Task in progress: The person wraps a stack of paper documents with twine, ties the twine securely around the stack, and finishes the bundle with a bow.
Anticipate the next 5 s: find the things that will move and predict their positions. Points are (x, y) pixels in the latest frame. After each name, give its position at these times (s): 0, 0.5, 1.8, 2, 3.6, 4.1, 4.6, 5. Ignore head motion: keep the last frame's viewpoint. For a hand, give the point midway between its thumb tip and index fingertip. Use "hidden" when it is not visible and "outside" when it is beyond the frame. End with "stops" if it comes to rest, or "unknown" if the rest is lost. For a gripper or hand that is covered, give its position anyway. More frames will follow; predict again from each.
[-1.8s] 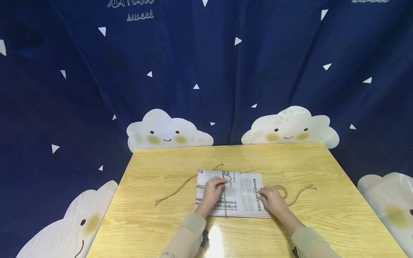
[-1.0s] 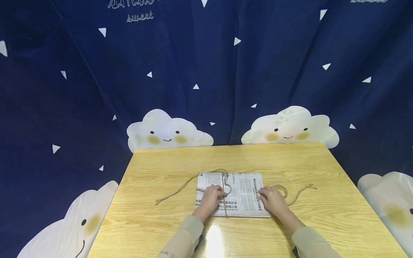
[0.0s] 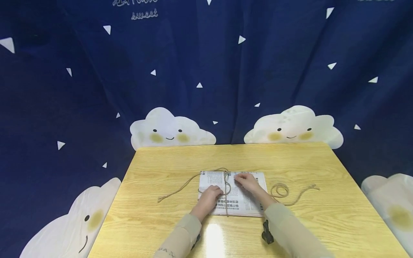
right hand: (237, 177) (229, 170) (268, 159) (278, 162) (295, 189) (301, 190) (311, 197) (295, 170)

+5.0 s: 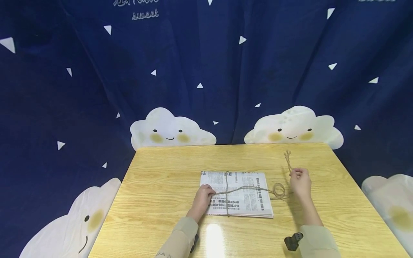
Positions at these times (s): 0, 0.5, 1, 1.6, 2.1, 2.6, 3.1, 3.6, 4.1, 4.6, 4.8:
right hand: (295, 170) (257, 164) (241, 167) (232, 169) (227, 177) (231, 184) (230, 179) (228, 172) (225, 171) (220, 178) (220, 183)

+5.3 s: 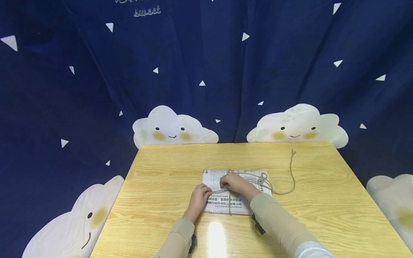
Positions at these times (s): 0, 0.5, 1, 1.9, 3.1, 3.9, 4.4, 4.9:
left hand: (214, 192) (214, 192) (214, 192) (214, 192) (233, 206) (235, 214) (233, 217) (234, 220)
right hand: (224, 187) (229, 187) (234, 195) (243, 208) (279, 191) (276, 193) (278, 188) (274, 178)

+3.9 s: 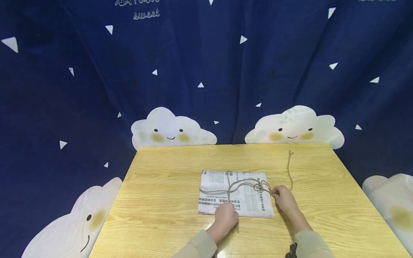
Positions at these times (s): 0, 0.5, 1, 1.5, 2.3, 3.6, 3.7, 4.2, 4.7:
stack of folded newspapers: (235, 193) (235, 193) (236, 192) (236, 192) (232, 189) (231, 183) stops
brown twine: (229, 191) (229, 192) (229, 192) (228, 197) (223, 192) (223, 175) (223, 175) (227, 174) (228, 176)
left hand: (234, 215) (232, 218) (233, 221) (234, 216) (226, 207) (215, 182) (215, 181) (209, 179) (199, 181)
right hand: (274, 194) (276, 189) (272, 178) (257, 173) (257, 177) (255, 203) (255, 201) (262, 187) (270, 185)

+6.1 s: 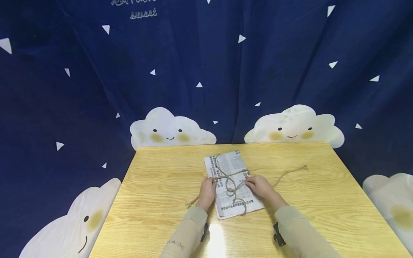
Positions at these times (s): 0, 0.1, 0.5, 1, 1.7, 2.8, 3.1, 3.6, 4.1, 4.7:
brown twine: (228, 177) (229, 178) (230, 180) (231, 181) (231, 183) (229, 183) (234, 182) stops
left hand: (217, 182) (217, 182) (218, 182) (219, 181) (206, 182) (214, 181) (211, 183) (217, 183) (212, 179) (215, 181)
right hand: (247, 181) (247, 183) (248, 186) (249, 182) (254, 182) (248, 185) (253, 184) (254, 185) (258, 185) (259, 184)

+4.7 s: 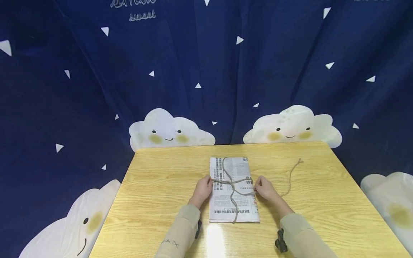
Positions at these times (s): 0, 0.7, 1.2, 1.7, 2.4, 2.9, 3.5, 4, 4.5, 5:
right hand: (258, 184) (248, 191) (254, 187) (256, 188) (249, 187) (251, 186) (252, 187) (252, 188) (264, 182) (294, 195)

